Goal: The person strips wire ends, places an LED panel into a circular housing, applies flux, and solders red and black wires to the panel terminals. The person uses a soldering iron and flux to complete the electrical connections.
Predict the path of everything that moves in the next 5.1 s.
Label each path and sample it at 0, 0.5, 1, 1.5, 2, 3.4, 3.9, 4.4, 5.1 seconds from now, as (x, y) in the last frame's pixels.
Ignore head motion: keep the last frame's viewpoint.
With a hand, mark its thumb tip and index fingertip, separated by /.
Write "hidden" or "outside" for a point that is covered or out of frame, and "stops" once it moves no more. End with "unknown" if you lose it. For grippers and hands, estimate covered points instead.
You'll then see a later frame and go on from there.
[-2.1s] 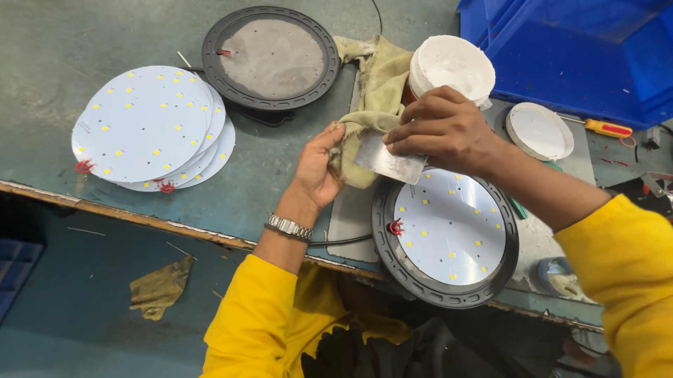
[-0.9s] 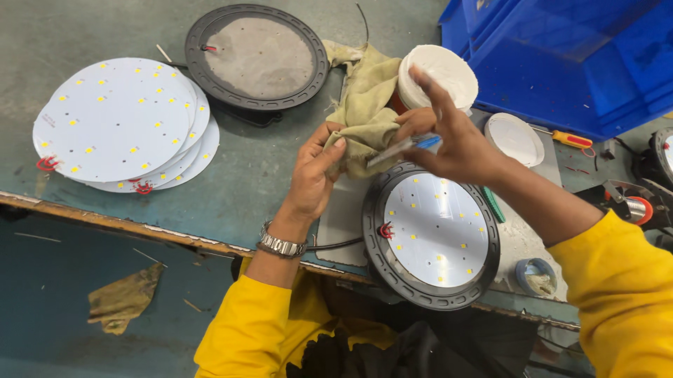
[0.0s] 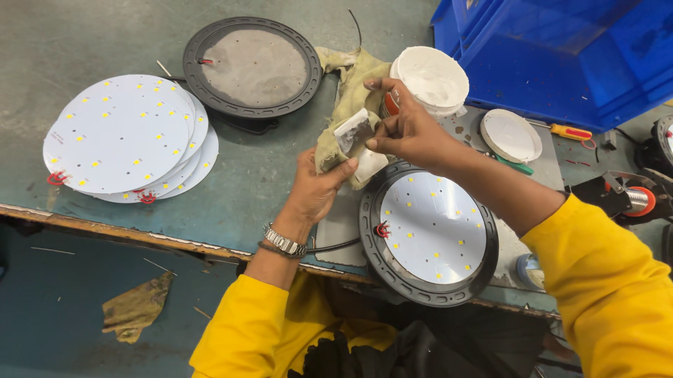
yellow-green cloth rag: (349, 110) (348, 116) (350, 111) (353, 91) (322, 135) stops
flat metal scraper: (357, 134) (358, 140) (354, 136) (353, 124) (302, 158) hidden hidden hidden (603, 268)
left hand: (356, 161)/(356, 138) (350, 165)/(344, 145) (349, 161)/(329, 157) (362, 165)/(353, 152) (311, 153)/(324, 162) unknown
right hand: (368, 147)/(368, 87) (369, 151)/(372, 101) (369, 144)/(383, 97) (368, 133)/(395, 72) (355, 143)/(354, 146) unknown

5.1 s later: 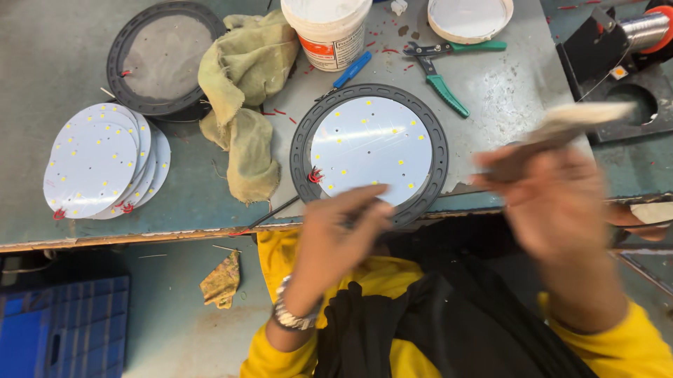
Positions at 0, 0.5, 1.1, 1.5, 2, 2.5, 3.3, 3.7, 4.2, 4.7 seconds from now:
flat metal scraper: (557, 134) (624, 148) (626, 140) (548, 135) hidden hidden (504, 48) stops
small blue flux cup: (515, 167) (515, 167) (515, 167) (515, 167) (515, 167) (515, 167) (515, 167) (515, 167) (509, 174) (474, 152)
left hand: (381, 211)/(383, 194) (329, 188)/(324, 181) (339, 134)/(337, 108) (285, 125)/(283, 111) (312, 177)/(308, 164) (293, 193)/(286, 179) (273, 219)/(271, 196) (282, 209)/(278, 191) (291, 206)/(287, 189) (309, 196)/(300, 176)
right hand: (548, 166)/(531, 158) (627, 175)/(623, 173) (627, 180)/(620, 173) (574, 163)/(561, 157) (606, 57)/(607, 67) unknown

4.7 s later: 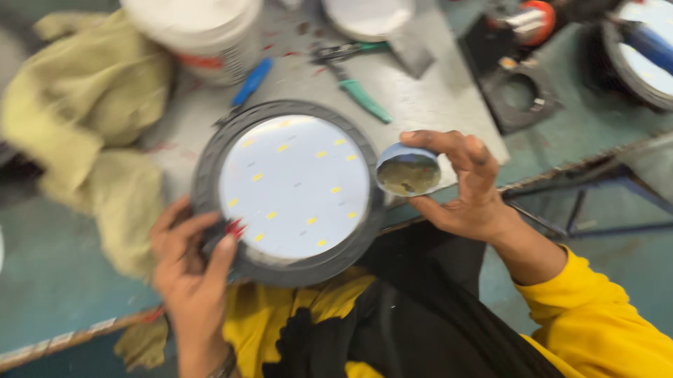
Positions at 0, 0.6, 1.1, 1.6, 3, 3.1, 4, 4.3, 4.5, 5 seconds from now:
small blue flux cup: (408, 171) (269, 193) (244, 189) (232, 191) (257, 175) (258, 177) (282, 183) (255, 196) (248, 189) (245, 189)
left hand: (231, 240)/(214, 219) (253, 218)/(242, 201) (254, 205)/(227, 177) (255, 207)/(221, 174) (259, 216)/(224, 180) (264, 221)/(228, 187) (254, 214)/(232, 193) (256, 209)/(224, 177) stops
right hand: (408, 194)/(468, 138) (320, 206)/(283, 127) (299, 193)/(243, 146) (283, 193)/(222, 166) (301, 186)/(247, 145) (301, 188)/(250, 144) (309, 201)/(294, 129) (290, 202)/(232, 165) (287, 193)/(214, 166) (283, 193)/(203, 177)

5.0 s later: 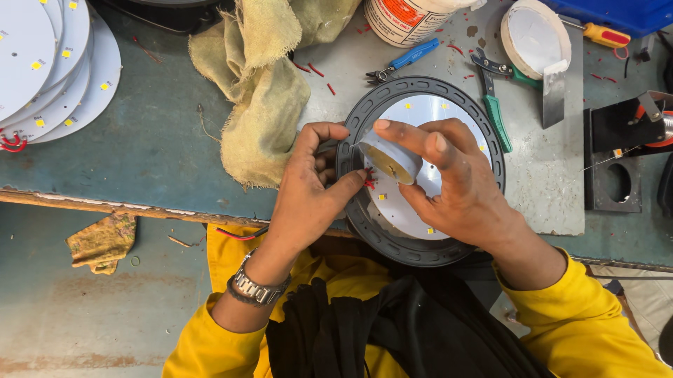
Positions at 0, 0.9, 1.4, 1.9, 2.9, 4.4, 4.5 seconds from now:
small blue flux cup: (390, 156) (468, 136) (546, 156) (540, 159) (512, 167) stops
red and black wire ends: (369, 177) (366, 178) (349, 178) (340, 180) (288, 187) (275, 189) (274, 189)
left hand: (364, 177)/(345, 132) (361, 176)/(343, 133) (347, 171)/(332, 132) (337, 172)/(323, 133) (284, 179)/(267, 144) unknown
right hand: (399, 174)/(433, 133) (455, 161)/(540, 107) (519, 179)/(562, 151) (514, 176)/(528, 157) (653, 231)/(663, 228) (657, 264)/(638, 261) (667, 265)/(643, 260)

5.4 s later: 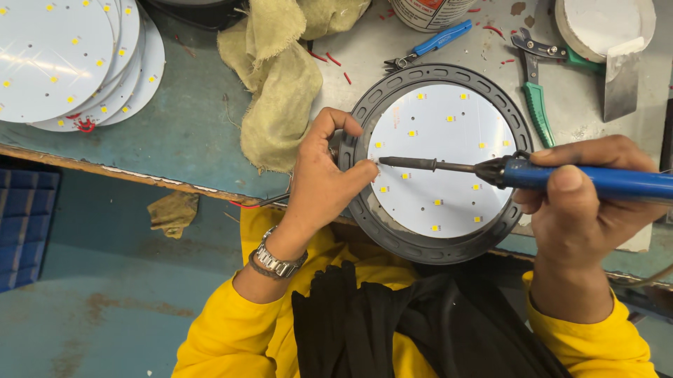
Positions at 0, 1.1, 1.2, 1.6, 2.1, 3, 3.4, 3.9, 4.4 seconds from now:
blue-handled soldering iron: (526, 174) (529, 168) (529, 167) (529, 168) (525, 169) (523, 171) (521, 173) (536, 161) (553, 164)
right hand: (567, 166)/(546, 171) (576, 160)/(554, 166) (577, 160)/(555, 166) (573, 160)/(554, 163) (568, 160)/(550, 165) (566, 159)/(545, 165) (561, 161)/(543, 166) (598, 147)/(577, 158) (631, 162)/(596, 169)

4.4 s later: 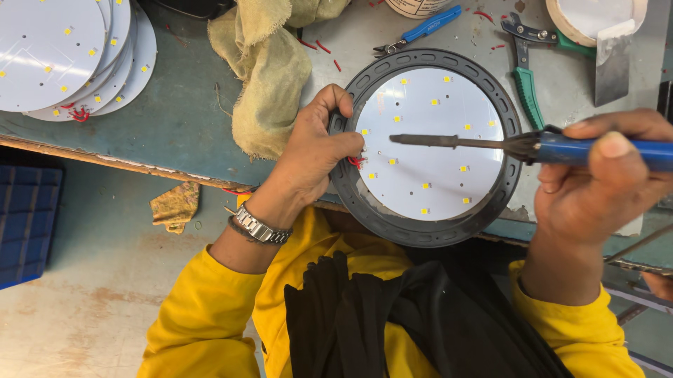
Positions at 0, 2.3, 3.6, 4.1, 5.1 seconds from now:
blue-handled soldering iron: (542, 148) hidden (559, 177) outside (621, 280)
red and black wire ends: (356, 160) (335, 150) (353, 151) (340, 155) (327, 159)
left hand: (361, 144)/(349, 116) (333, 164)/(329, 166) (347, 167)/(348, 164) (337, 175)/(335, 166) (329, 174)/(317, 181)

